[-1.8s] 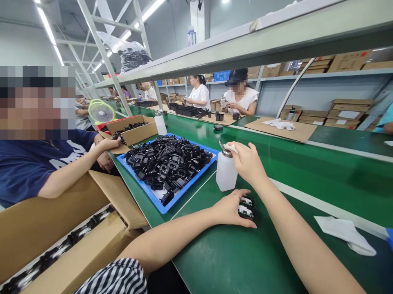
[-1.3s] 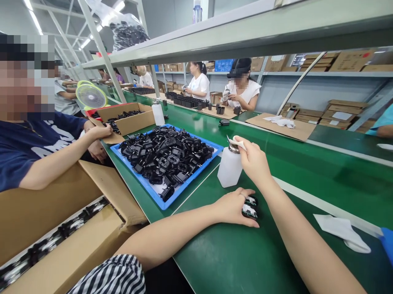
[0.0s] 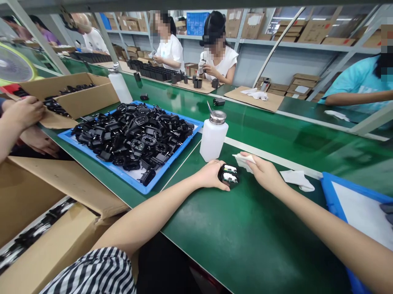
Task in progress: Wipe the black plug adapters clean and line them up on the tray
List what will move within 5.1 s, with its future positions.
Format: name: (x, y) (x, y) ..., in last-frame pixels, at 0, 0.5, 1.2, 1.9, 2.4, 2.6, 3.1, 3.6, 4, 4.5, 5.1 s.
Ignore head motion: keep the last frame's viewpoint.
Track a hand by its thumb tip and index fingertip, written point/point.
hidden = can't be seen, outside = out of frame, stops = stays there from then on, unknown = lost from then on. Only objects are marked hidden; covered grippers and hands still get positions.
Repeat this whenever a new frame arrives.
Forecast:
white wiping cloth: (244, 161) (243, 182) (260, 189) (260, 181) (260, 174) stops
black two-pin plug cap: hidden hidden hidden hidden hidden (172, 138) (246, 158) (249, 165) (249, 176) (237, 156) (229, 133)
left hand: (230, 191)/(228, 169) (229, 191)/(228, 169) (229, 190)/(227, 169) (231, 189)/(238, 169) (225, 185)/(231, 166) (228, 188)/(232, 161) (226, 168)/(229, 163) (230, 168)/(231, 163) (231, 169)/(231, 165) stops
right hand: (247, 160)/(237, 154) (257, 186)/(235, 179) (266, 185)/(251, 180) (176, 141)/(172, 141) (158, 150)/(162, 148) (168, 145)/(176, 143) (246, 165)/(257, 160) (252, 167)/(254, 165) (250, 178)/(244, 173) (250, 162)/(256, 170) (227, 138)/(227, 132)

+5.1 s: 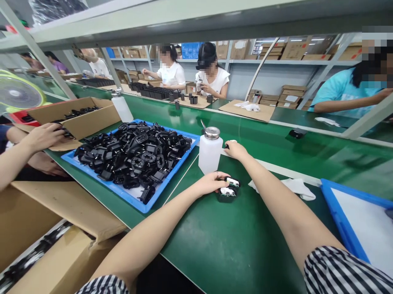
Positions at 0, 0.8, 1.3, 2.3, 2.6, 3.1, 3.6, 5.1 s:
black adapter body: (226, 194) (226, 195) (228, 195) (228, 197) (231, 201) (232, 205) stops
black adapter body: (232, 183) (232, 183) (234, 185) (234, 186) (235, 188) (237, 191) (237, 191) (233, 186)
black two-pin plug cap: (226, 146) hidden hidden (237, 178) (236, 179) (237, 182) (237, 183) (234, 185)
left hand: (229, 185)/(232, 179) (230, 184)/(231, 178) (230, 186)/(230, 179) (232, 192)/(234, 180) (235, 196)/(235, 184) (232, 193)/(237, 182) (233, 193)/(235, 186) (234, 192)/(230, 185)
right hand: (225, 151)/(224, 145) (241, 151)/(236, 149) unknown

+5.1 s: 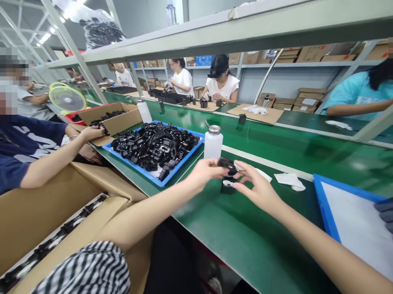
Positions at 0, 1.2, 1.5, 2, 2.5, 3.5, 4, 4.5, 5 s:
black adapter body: (228, 187) (229, 187) (231, 189) (232, 188) (226, 179) (366, 196) (363, 202) stops
black adapter body: (227, 169) (234, 168) (234, 168) (234, 168) (233, 165) hidden hidden (233, 169) (231, 176)
black two-pin plug cap: (226, 164) (230, 183) (232, 187) (233, 185) (227, 174) (364, 189) (363, 196) stops
left hand: (225, 168)/(223, 165) (226, 190)/(224, 184) (223, 189)/(224, 185) (224, 187)/(224, 182) (233, 192)/(229, 171) outside/(376, 192) (370, 207)/(360, 181) unknown
right hand: (234, 179)/(232, 160) (231, 189)/(231, 184) (232, 190)/(231, 184) (231, 188)/(230, 184) (237, 167)/(235, 158) unknown

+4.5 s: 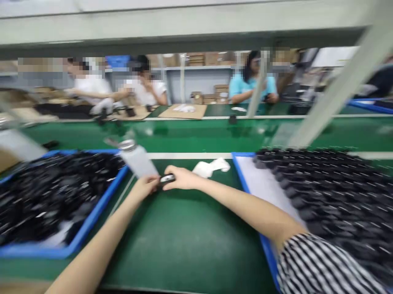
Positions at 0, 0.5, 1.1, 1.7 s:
white wiping cloth: (202, 169) (207, 171) (170, 185) (189, 178)
black adapter body: (167, 180) (169, 188) (163, 191) (170, 190)
right hand: (163, 190)/(164, 180) (200, 171)/(204, 168) (165, 195)/(159, 186) (179, 177)/(181, 178)

